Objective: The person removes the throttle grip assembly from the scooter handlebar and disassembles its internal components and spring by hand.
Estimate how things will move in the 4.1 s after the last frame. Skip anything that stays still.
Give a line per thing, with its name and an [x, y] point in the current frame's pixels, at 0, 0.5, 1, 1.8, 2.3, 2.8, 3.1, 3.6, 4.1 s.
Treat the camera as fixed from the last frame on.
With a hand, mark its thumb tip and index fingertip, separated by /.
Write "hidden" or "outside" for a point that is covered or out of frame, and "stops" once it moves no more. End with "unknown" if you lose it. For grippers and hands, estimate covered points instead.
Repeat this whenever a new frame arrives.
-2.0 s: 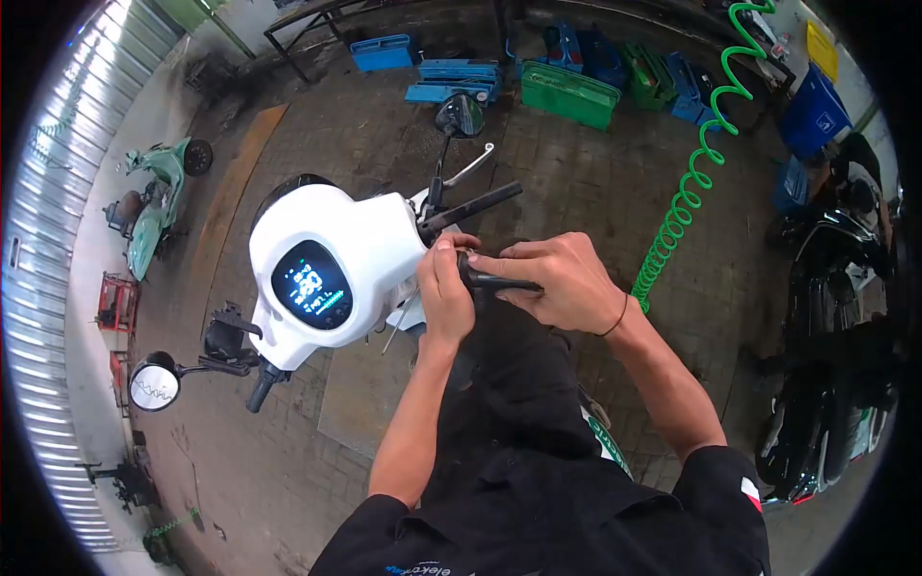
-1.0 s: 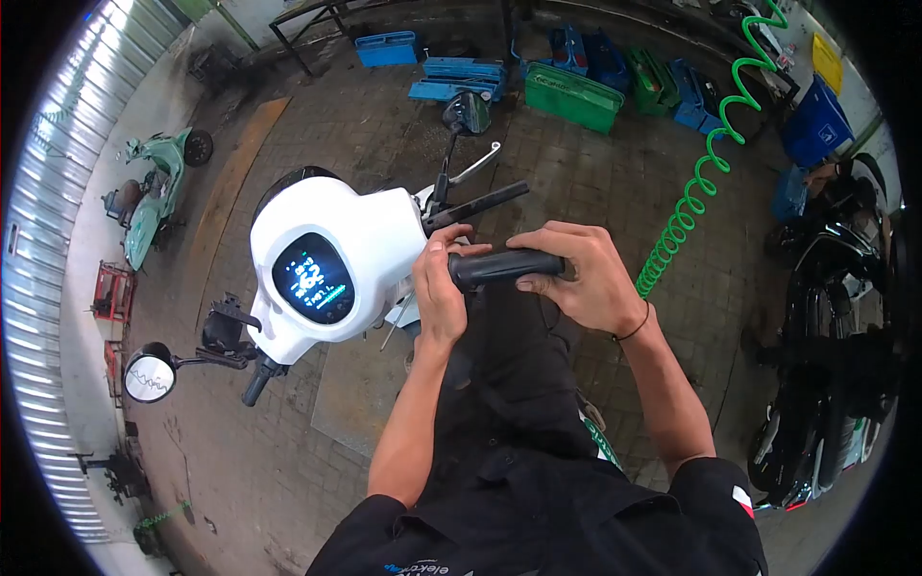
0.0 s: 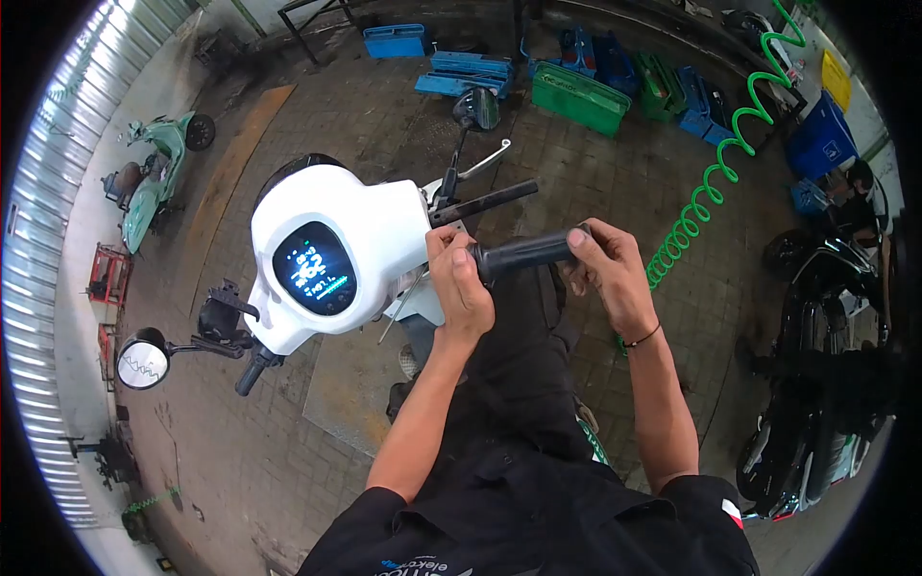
black rubber throttle grip: [530, 252] [534, 252] [533, 249] [531, 252] [532, 253] [533, 256] [534, 256] [538, 267] [531, 277]
right hand: [569, 232]/[571, 254] [564, 264]/[565, 233] [557, 261]/[554, 217] [589, 242]/[579, 212] [588, 245]/[578, 215] [585, 252]/[577, 219] [579, 253]/[573, 224] [559, 270]/[560, 256] [531, 292]/[533, 273]

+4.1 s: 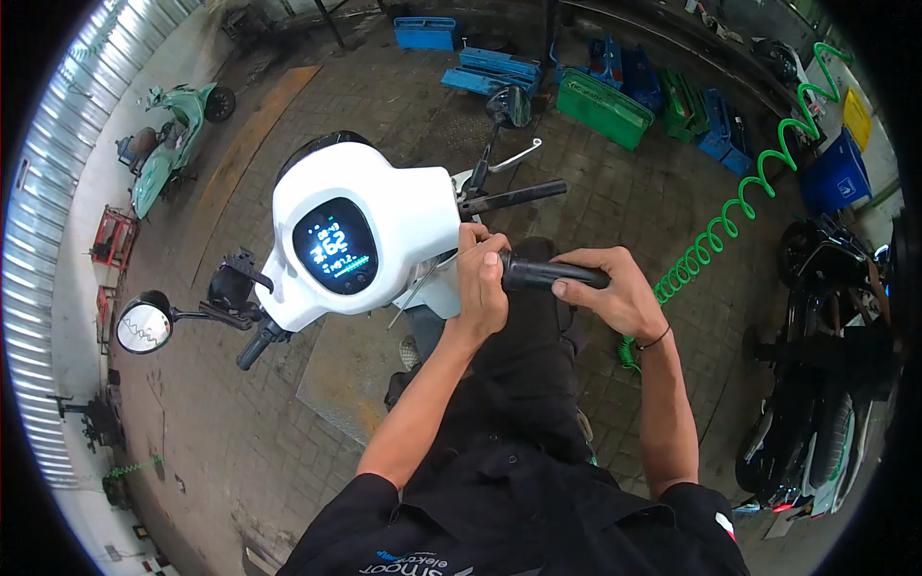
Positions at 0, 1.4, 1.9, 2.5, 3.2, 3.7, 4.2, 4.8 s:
black rubber throttle grip: [556, 275] [561, 266] [558, 267] [562, 282] [549, 292] [548, 289] [552, 294] [564, 290]
left hand: [498, 256]/[502, 260] [495, 248]/[501, 253] [494, 251]/[500, 255] [501, 256]/[503, 260] [515, 268]/[513, 267] [512, 263]/[515, 262] [518, 266]/[519, 266] [499, 256]/[507, 257]
right hand: [556, 290]/[557, 272] [565, 286]/[571, 239] [598, 272]/[593, 250] [569, 297]/[568, 273] [540, 315]/[535, 278] [541, 314]/[536, 275] [543, 316]/[538, 279] [551, 314]/[549, 271]

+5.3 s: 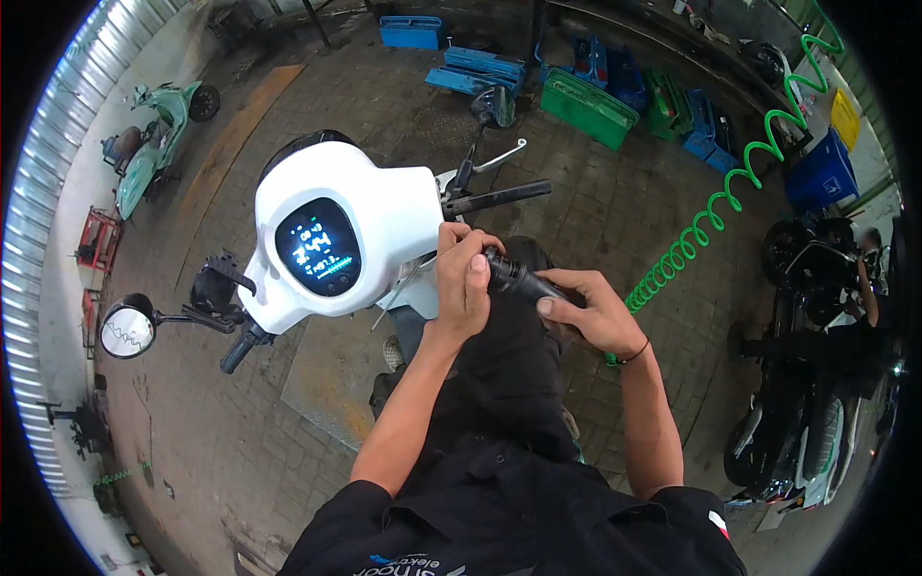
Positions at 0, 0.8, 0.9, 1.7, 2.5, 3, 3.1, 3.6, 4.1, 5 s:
black rubber throttle grip: [549, 294] [585, 309] [596, 293] [562, 303] [560, 306] [559, 312] [568, 304] [599, 346] [582, 406] [552, 367]
black wired throttle housing: [494, 265] [485, 270] [490, 270] [493, 278] [496, 290] [483, 283] [488, 284] [500, 291] [495, 301] [495, 293]
metal coil spring: [504, 271] [491, 272] [495, 272] [499, 284] [500, 298] [485, 296] [490, 295] [506, 298] [529, 317] [433, 359]
left hand: [485, 259]/[495, 255] [460, 254]/[488, 255] [465, 257]/[491, 255] [479, 277]/[491, 260] [486, 292]/[502, 265] [471, 289]/[480, 272] [484, 289]/[484, 272] [519, 306]/[496, 276] [509, 307]/[495, 283] [459, 349]/[459, 343]
right hand: [539, 306]/[529, 295] [564, 348]/[555, 309] [539, 317]/[553, 288] [504, 309]/[515, 273] [503, 320]/[514, 294] [501, 323]/[528, 306] [506, 328]/[531, 312] [548, 387]/[560, 368] [549, 455]/[560, 434] [523, 394]/[535, 376]

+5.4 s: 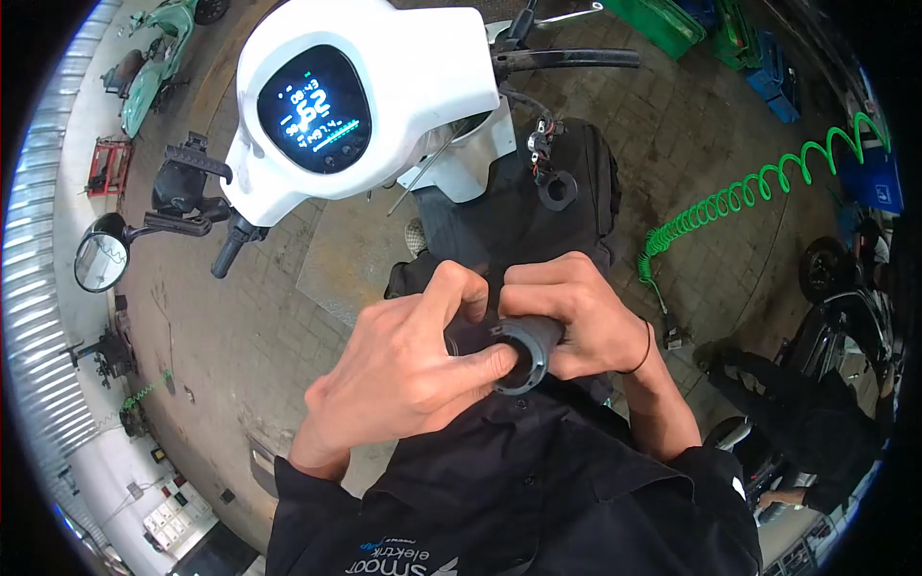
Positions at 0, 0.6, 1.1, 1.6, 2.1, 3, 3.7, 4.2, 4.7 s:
black rubber throttle grip: [524, 350] [535, 350] [541, 381] [528, 387] [498, 376] [506, 318] [514, 319] [511, 343] [533, 361]
metal coil spring: [458, 343] [427, 391] [414, 418] [399, 430] [402, 382] [450, 356] [445, 340] [441, 330] [459, 340]
left hand: [494, 378]/[509, 347] [489, 369]/[521, 373] [487, 362]/[491, 406] [484, 378]/[469, 404] [460, 398]/[483, 378] [506, 352]/[494, 327] [514, 355]/[488, 323] [501, 371]/[480, 347] [510, 386]/[495, 370]
right hand: [535, 345]/[525, 319] [501, 326]/[507, 303] [475, 398]/[489, 365] [487, 437]/[479, 405] [501, 372]/[487, 341] [518, 316]/[504, 295] [522, 322]/[508, 296] [508, 376]/[499, 339] [527, 401]/[519, 375]

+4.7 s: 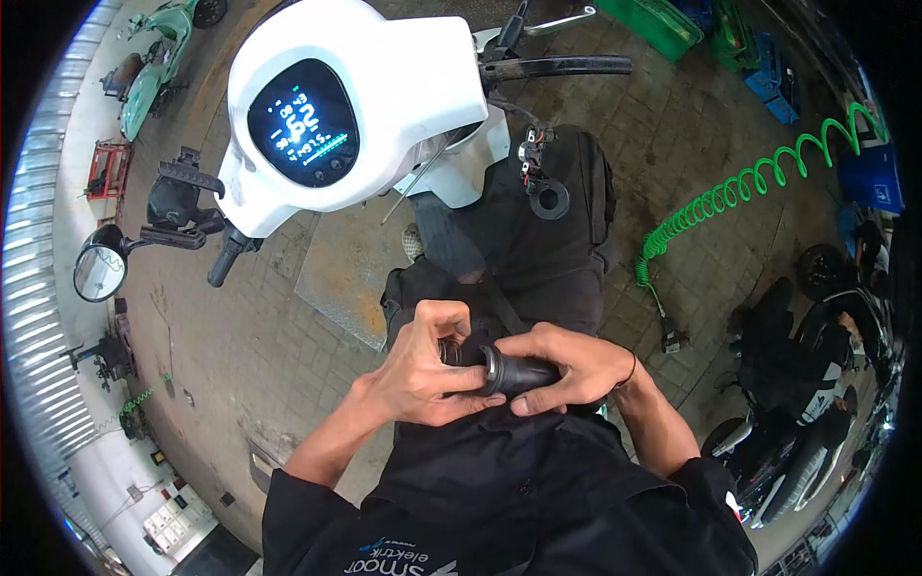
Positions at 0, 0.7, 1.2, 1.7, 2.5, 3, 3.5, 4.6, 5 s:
black rubber throttle grip: [521, 373] [633, 230] [577, 329] [593, 296] [555, 289] [602, 209] [605, 226] [622, 180] [612, 200]
black wired throttle housing: [546, 190] [546, 190] [546, 190] [546, 190] [546, 190] [543, 196] [551, 193] [538, 166] [539, 176]
metal coil spring: [449, 351] [444, 270] [507, 295] [520, 299] [507, 294] [498, 262] [487, 227] [491, 196] [491, 203]
left hand: [499, 398]/[484, 382] [458, 300]/[451, 248] [493, 291]/[495, 230] [526, 322]/[515, 271] [510, 305]/[509, 274] [480, 252]/[485, 276] [525, 194]/[516, 159] [538, 190]/[512, 136] [543, 207]/[516, 155]
right hand: [515, 413]/[508, 387] [578, 236]/[596, 218] [535, 335]/[519, 282] [529, 328]/[533, 272] [517, 318]/[523, 281] [555, 226]/[558, 193] [583, 194]/[568, 184] [581, 158]/[582, 155] [578, 179]/[576, 179]

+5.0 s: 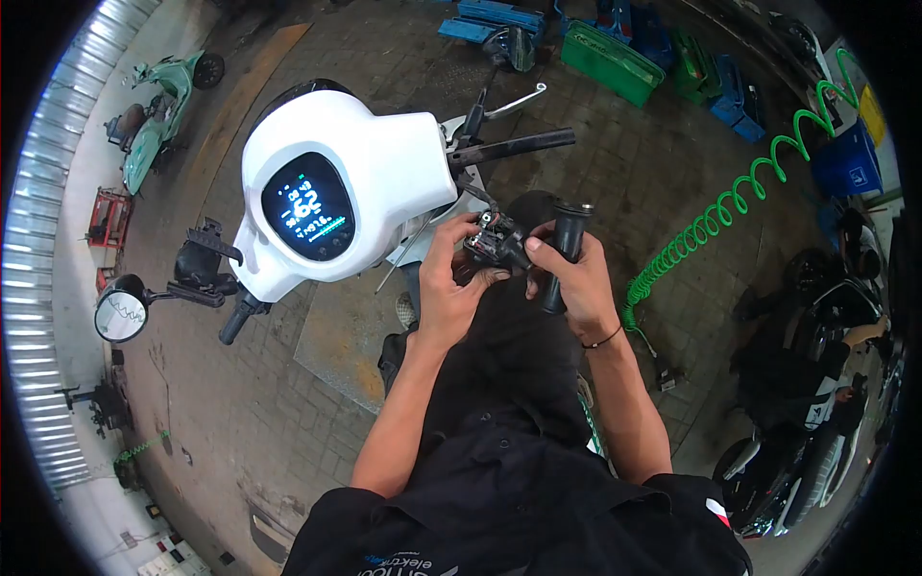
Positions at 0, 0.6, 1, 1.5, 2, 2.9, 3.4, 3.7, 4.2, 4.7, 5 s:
black rubber throttle grip: [563, 255] [558, 250] [554, 243] [568, 289] [541, 269] [541, 266] [534, 245] [534, 245] [541, 239] stops
black wired throttle housing: [500, 243] [493, 242] [490, 242] [500, 239] [497, 236] [498, 227] [497, 220] stops
left hand: [508, 268]/[481, 227] [507, 268]/[476, 225] [500, 251]/[476, 233] [503, 245]/[480, 233] [493, 246]/[504, 233] [497, 239]/[502, 247] [503, 218]/[502, 245] [506, 216]/[513, 239] [510, 206]/[524, 226] [507, 219]/[519, 232] [517, 229]/[520, 238]
right hand: [532, 241]/[533, 241] [521, 244]/[528, 240] [515, 252]/[528, 244] [547, 306]/[559, 270] [522, 274]/[527, 276] [519, 257]/[524, 272] [520, 259]/[529, 247] [525, 261]/[533, 242] [538, 254]/[535, 210] [532, 260]/[534, 222] [542, 261]/[539, 218]

